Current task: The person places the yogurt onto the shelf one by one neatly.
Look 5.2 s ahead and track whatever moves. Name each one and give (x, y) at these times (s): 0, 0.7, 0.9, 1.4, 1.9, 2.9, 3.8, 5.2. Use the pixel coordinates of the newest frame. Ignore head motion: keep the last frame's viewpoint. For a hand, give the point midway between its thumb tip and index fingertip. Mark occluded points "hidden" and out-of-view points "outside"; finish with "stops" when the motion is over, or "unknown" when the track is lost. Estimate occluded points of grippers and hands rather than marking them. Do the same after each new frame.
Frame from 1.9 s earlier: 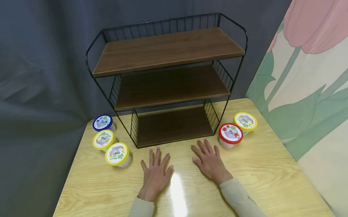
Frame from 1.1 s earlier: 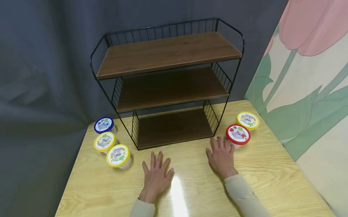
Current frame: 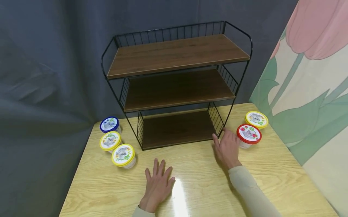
yellow-lidded yogurt cup: (124, 156) (124, 156) (124, 156) (124, 156) (124, 156) (124, 156) (137, 156) (149, 157)
left hand: (176, 173) (176, 174) (175, 173) (162, 171) (138, 159) (126, 158) (138, 159) (148, 157)
right hand: (223, 131) (227, 122) stops

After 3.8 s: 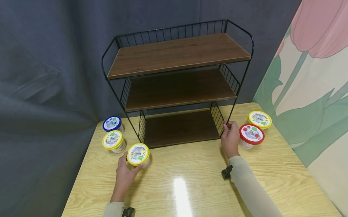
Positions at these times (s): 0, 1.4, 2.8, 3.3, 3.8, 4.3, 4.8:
yellow-lidded yogurt cup: (139, 156) (151, 157) (152, 157) (152, 157) (150, 157) (150, 156) (146, 153)
left hand: (139, 158) (149, 156) (153, 156) (155, 158) (151, 158) (150, 158) (143, 155)

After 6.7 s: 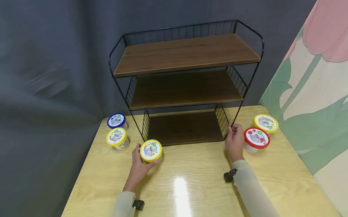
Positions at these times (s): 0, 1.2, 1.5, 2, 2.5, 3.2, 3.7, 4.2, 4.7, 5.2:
yellow-lidded yogurt cup: (151, 151) (154, 157) (153, 159) (154, 161) (157, 161) (156, 161) (161, 161) (163, 161) (163, 160) (163, 147)
left hand: (152, 152) (155, 157) (155, 159) (155, 161) (158, 162) (158, 161) (163, 162) (165, 162) (166, 160) (165, 147)

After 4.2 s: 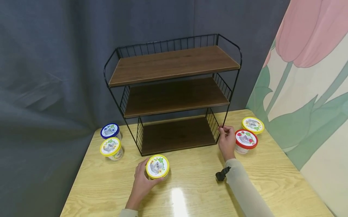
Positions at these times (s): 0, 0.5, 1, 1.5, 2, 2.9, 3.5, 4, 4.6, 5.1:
yellow-lidded yogurt cup: (158, 168) (158, 167) (157, 153) (165, 141) (172, 129) (184, 101) (191, 96) (197, 93) (204, 91) (206, 91)
left hand: (160, 168) (161, 166) (159, 153) (167, 141) (173, 129) (184, 98) (191, 92) (197, 87) (203, 85) (199, 85)

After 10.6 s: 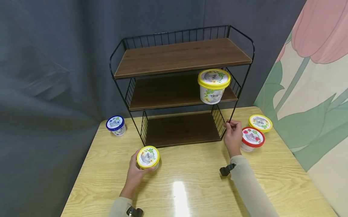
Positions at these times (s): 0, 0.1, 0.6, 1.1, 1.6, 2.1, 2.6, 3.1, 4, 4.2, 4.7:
yellow-lidded yogurt cup: (148, 158) (151, 158) (159, 156) (165, 141) (161, 133) (159, 116) (163, 96) (168, 90) (174, 87) stops
left hand: (151, 158) (153, 158) (161, 155) (166, 141) (163, 132) (160, 114) (163, 93) (171, 85) (176, 82) stops

